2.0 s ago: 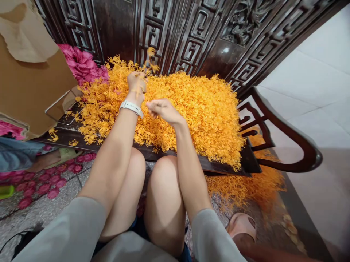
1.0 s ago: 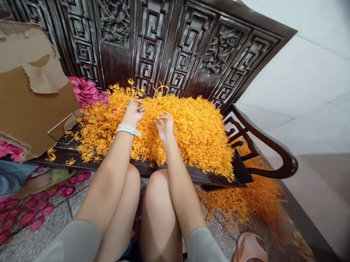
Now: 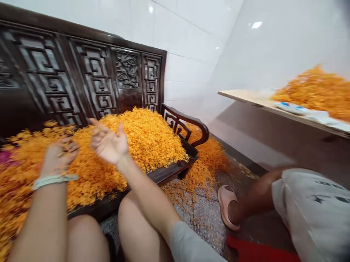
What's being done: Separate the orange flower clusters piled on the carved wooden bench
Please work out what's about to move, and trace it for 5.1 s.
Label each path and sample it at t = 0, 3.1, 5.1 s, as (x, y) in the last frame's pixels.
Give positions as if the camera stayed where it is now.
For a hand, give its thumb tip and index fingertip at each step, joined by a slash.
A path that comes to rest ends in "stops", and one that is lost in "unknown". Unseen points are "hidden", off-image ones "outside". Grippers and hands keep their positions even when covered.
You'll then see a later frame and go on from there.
orange artificial flower sprig: (55, 134) (75, 124) hidden
left hand: (76, 139)/(67, 137) (74, 117)/(83, 124) (98, 161)/(84, 165)
right hand: (117, 123)/(101, 126) (126, 130)/(124, 135) (132, 191)/(134, 196)

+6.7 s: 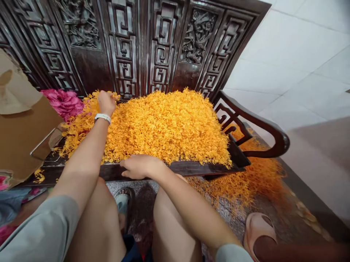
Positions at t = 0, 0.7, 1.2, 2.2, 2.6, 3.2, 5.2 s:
orange artificial flower sprig: hidden hidden hidden (164, 92) (162, 81) (209, 64) (150, 96)
right hand: (124, 174)/(124, 169) (134, 119)/(140, 117) (153, 114)/(153, 116) (173, 83)/(172, 89) (187, 64)/(186, 68) (250, 24)/(233, 37) (154, 124)/(144, 130)

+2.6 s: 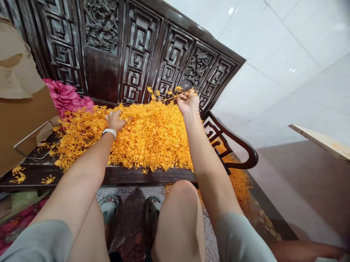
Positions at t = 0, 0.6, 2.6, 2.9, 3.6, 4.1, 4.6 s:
orange artificial flower sprig: (171, 95) (211, 90) (158, 105) (168, 98) (161, 92) (184, 103) (169, 101)
left hand: (128, 118)/(122, 113) (138, 103)/(124, 83) (164, 108)/(163, 112) (169, 101)/(166, 107) (162, 96)/(164, 101) (185, 106)/(180, 111) (168, 103)/(169, 107)
right hand: (193, 86)/(193, 89) (241, 72)/(231, 77) (178, 132)/(171, 135) (187, 114)/(186, 108) (184, 145)/(178, 146) (184, 114)/(182, 122) (191, 113)/(185, 118)

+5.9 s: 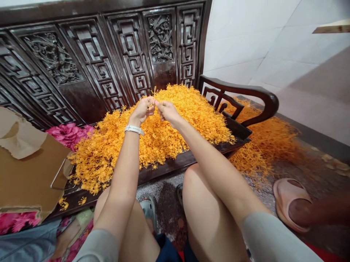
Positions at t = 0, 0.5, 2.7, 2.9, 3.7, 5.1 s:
orange artificial flower sprig: (153, 98) (122, 101) (146, 94) (139, 97) (132, 100) (142, 97)
left hand: (156, 101)/(153, 106) (129, 98)/(129, 103) (157, 93)/(150, 99) (156, 97)/(153, 98) (125, 88)/(129, 98) (156, 103)/(146, 99)
right hand: (155, 99)/(159, 107) (153, 83)/(149, 97) (156, 104)/(157, 108) (158, 107)/(161, 110) (148, 102)/(148, 106) (148, 106)/(155, 109)

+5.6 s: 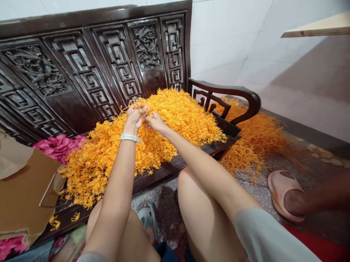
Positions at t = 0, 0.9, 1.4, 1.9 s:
orange artificial flower sprig: (136, 107) (114, 111) (134, 102) (130, 103)
left hand: (148, 109)/(137, 106) (121, 109)/(114, 109) (140, 104)/(132, 104) (130, 99)/(130, 101)
right hand: (144, 117)/(146, 116) (122, 137)/(125, 139) (142, 115)/(146, 122) (142, 113)/(143, 117)

